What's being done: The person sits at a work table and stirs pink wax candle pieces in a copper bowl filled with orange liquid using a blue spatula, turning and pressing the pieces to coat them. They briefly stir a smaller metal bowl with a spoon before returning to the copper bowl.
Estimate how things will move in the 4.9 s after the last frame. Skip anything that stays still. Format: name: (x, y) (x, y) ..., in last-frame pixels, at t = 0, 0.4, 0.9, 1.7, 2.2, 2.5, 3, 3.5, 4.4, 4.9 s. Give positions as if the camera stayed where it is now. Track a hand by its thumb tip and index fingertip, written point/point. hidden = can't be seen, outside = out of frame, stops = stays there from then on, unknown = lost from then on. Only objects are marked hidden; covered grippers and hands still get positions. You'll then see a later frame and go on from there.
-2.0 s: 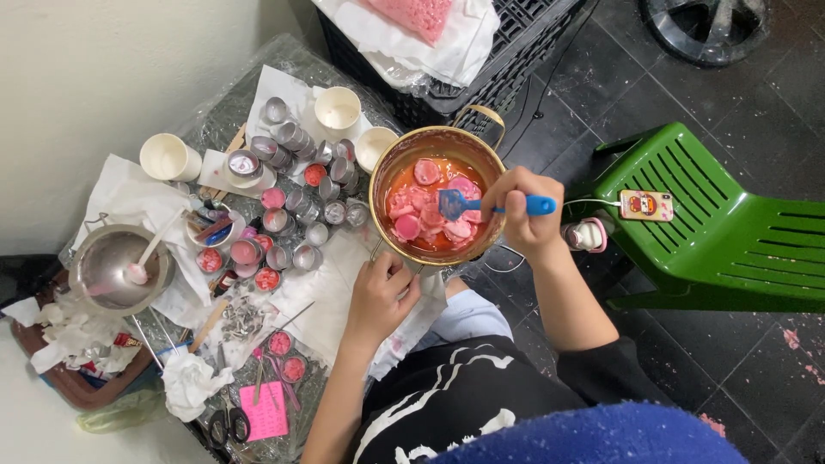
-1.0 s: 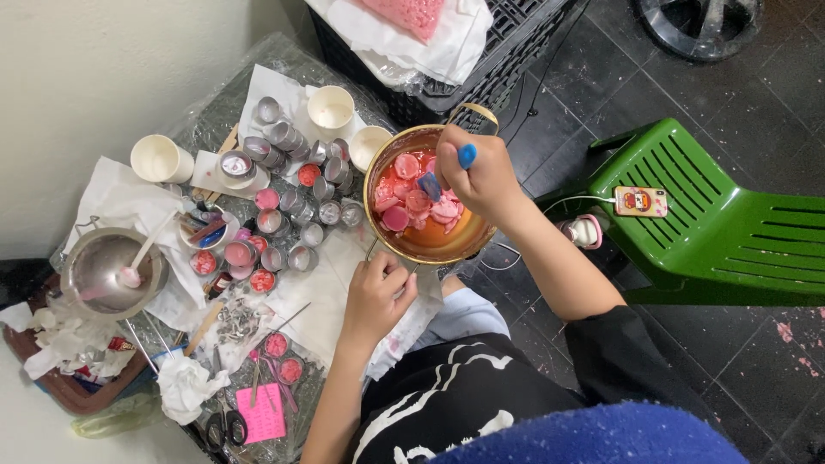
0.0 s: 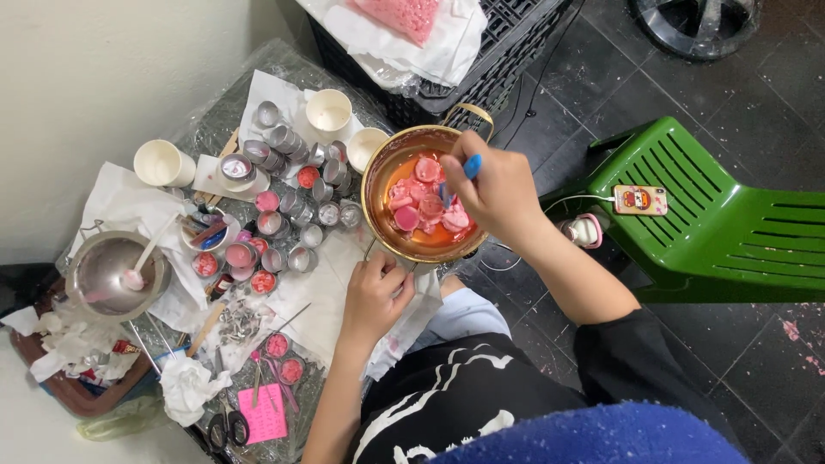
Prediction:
blue spatula: (459, 180) (465, 168) (493, 194) (496, 183) (500, 185) (465, 171) (499, 193) (465, 168) (504, 164) (512, 191)
right hand: (445, 161)/(458, 168) (470, 151)/(468, 157) (484, 182)/(497, 184) (494, 166)/(497, 175) (516, 162)/(512, 168) (472, 184)/(478, 165) (503, 182)/(503, 183) (480, 179)/(489, 164) (512, 176)/(516, 160) (510, 189)/(518, 185)

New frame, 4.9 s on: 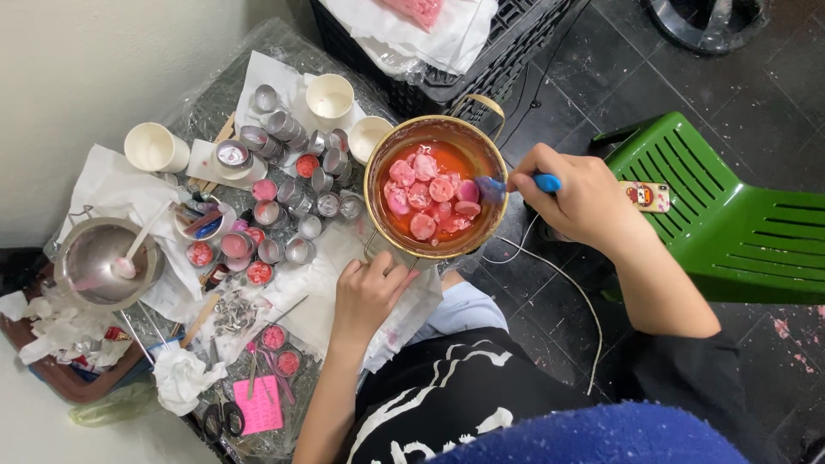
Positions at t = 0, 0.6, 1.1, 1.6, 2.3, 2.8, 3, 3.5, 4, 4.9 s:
blue spatula: (516, 186) (492, 218) (456, 225) (486, 153) (422, 183) (435, 184) (464, 197) (457, 175) (486, 164) (495, 160)
right hand: (514, 184)/(522, 179) (490, 186)/(494, 203) (476, 198)/(477, 214) (496, 140)/(506, 139) (429, 175)/(430, 172) (451, 176)/(451, 185) (479, 180)/(474, 190) (484, 167)/(476, 176) (515, 158)/(503, 167) (526, 155)/(515, 163)

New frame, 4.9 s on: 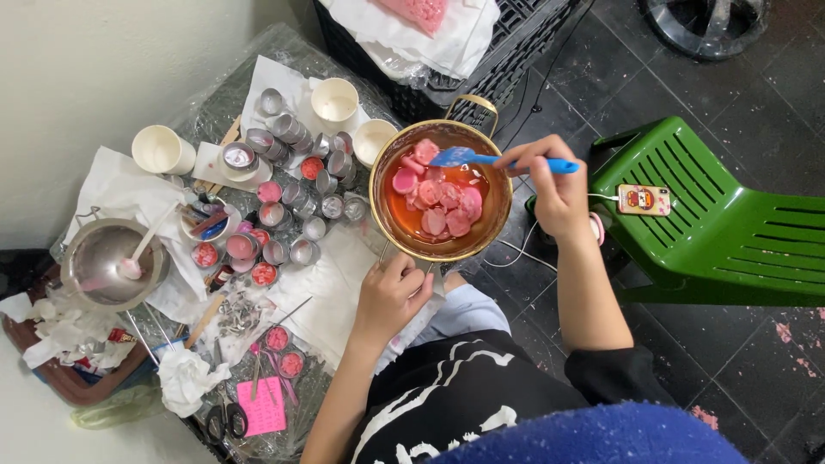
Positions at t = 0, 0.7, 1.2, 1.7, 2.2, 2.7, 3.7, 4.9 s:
blue spatula: (503, 161) (519, 173) (496, 184) (460, 157) (493, 150) (517, 141) (498, 188) (480, 191)
right hand: (534, 157)/(522, 165) (547, 169)/(537, 181) (514, 184)/(509, 195) (462, 141)/(460, 155) (498, 126)/(500, 137) (544, 115)/(534, 126) (499, 156)/(505, 164) (478, 153)/(493, 157)

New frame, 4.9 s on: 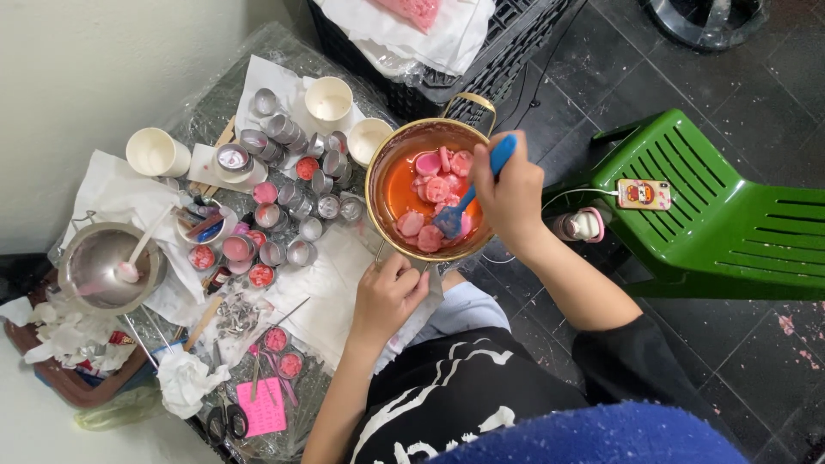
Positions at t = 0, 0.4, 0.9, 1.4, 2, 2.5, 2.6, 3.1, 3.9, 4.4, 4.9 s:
blue spatula: (474, 188) (504, 176) (482, 206) (498, 162) (513, 190) (491, 177) (490, 173) (479, 160) (474, 170) (454, 163) (452, 154)
pink wax candle pieces: (436, 197) (438, 198) (434, 198) (425, 190) (432, 200) (427, 192) (427, 192) (418, 190) (425, 203) (428, 198) (431, 197)
right hand: (472, 150)/(487, 153) (523, 155)/(533, 147) (478, 204)/(491, 186) (509, 149)/(520, 145) (531, 181)/(540, 178) (494, 158)/(494, 159) (500, 154)/(498, 154) (482, 135)/(484, 141) (487, 153)/(493, 149) (447, 145)/(460, 144) (450, 133)/(461, 137)

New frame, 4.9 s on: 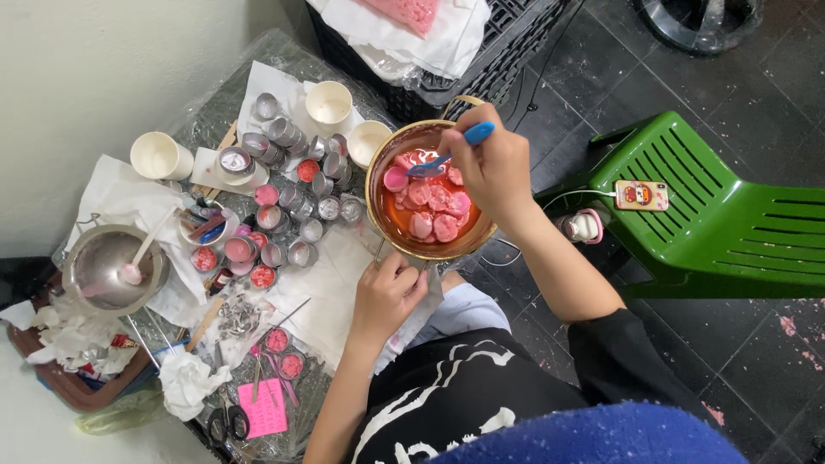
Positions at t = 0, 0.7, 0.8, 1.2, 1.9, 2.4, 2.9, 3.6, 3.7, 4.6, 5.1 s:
blue spatula: (450, 153) (427, 169) (438, 161) (471, 164) (448, 164) (472, 145) (457, 151) (456, 140) (455, 146) (476, 182) (460, 175)
right hand: (448, 132)/(458, 136) (424, 169)/(427, 171) (441, 152)/(441, 161) (483, 143)/(484, 162) (440, 149)/(450, 157) (470, 121)/(476, 145) (438, 132)/(455, 145) (435, 109)/(446, 131) (438, 108)/(449, 133) (472, 149)/(477, 169) (444, 151)/(458, 160)

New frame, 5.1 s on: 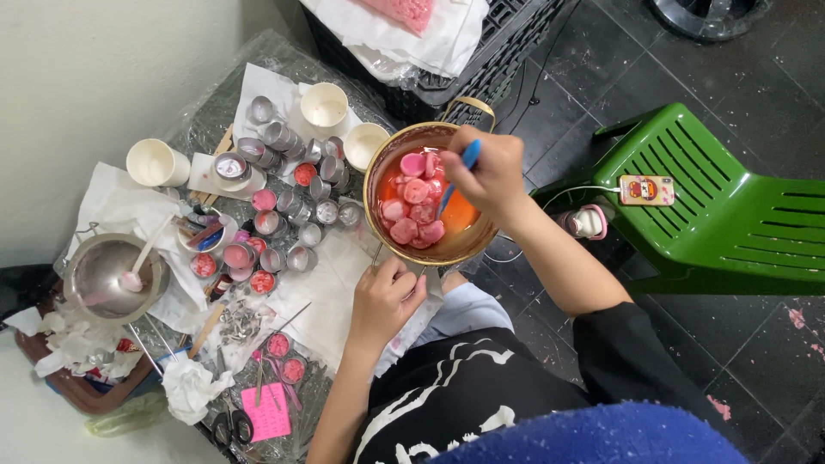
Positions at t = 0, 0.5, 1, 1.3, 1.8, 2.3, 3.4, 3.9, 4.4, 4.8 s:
blue spatula: (458, 178) (475, 200) (483, 168) (500, 159) (467, 194) (453, 184) (496, 179) (490, 174) (489, 163) (494, 148)
pink wax candle pieces: (415, 200) (432, 196) (420, 204) (431, 215) (442, 209) (432, 208) (429, 197) (433, 198) stops
right hand: (441, 154)/(456, 162) (482, 166)/(474, 189) (503, 148)/(496, 153) (512, 148)/(508, 149) (491, 188)/(488, 191) (451, 181)/(459, 180) (514, 153)/(508, 178) (510, 149)/(508, 168) (501, 131)/(500, 153) (492, 102)/(501, 126)

